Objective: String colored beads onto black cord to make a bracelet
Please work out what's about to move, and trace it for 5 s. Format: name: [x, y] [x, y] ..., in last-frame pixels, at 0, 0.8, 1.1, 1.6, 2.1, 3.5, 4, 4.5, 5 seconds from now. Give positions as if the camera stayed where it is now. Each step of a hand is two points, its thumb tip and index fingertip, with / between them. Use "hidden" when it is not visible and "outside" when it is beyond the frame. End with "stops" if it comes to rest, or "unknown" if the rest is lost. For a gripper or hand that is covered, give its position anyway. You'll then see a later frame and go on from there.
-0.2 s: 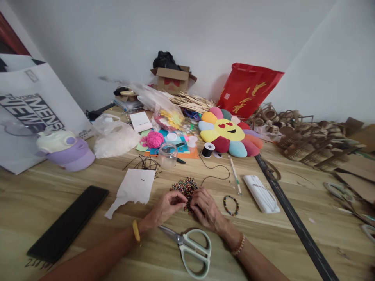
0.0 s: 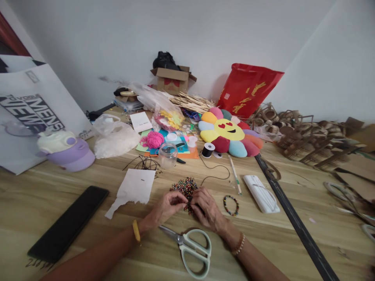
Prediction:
left hand: [187, 206]/[186, 205] [187, 207]/[186, 205] [187, 206]/[185, 205] [188, 206]/[186, 205] [187, 207]/[187, 207] [188, 207]/[186, 210] [189, 207]/[186, 210] [188, 204]/[185, 209] [184, 198]/[184, 200]
right hand: [193, 207]/[191, 208] [192, 208]/[190, 210] [193, 207]/[191, 210] [193, 208]/[190, 210] [193, 208]/[190, 210] [192, 209]/[190, 211] [191, 217]/[189, 209] [192, 209]/[189, 210] [195, 203]/[191, 205]

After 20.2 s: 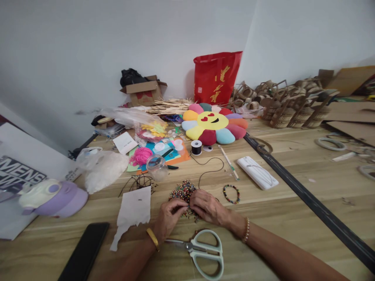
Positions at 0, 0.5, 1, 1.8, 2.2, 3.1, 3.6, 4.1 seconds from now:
black cord: [205, 172] [205, 172] [205, 173] [198, 176] [194, 180] stops
left hand: [186, 207]/[189, 209] [187, 206]/[188, 209] [188, 207]/[189, 212] [187, 208]/[189, 213] [189, 210]/[192, 215] [196, 235]/[195, 238] [195, 226]/[192, 230] [189, 220]/[190, 224]
right hand: [191, 208]/[191, 211] [192, 208]/[191, 212] [191, 212]/[189, 211] [190, 217]/[190, 209] [194, 213]/[195, 214] [205, 192]/[206, 193] [208, 194]/[211, 198] [200, 230]/[199, 236]

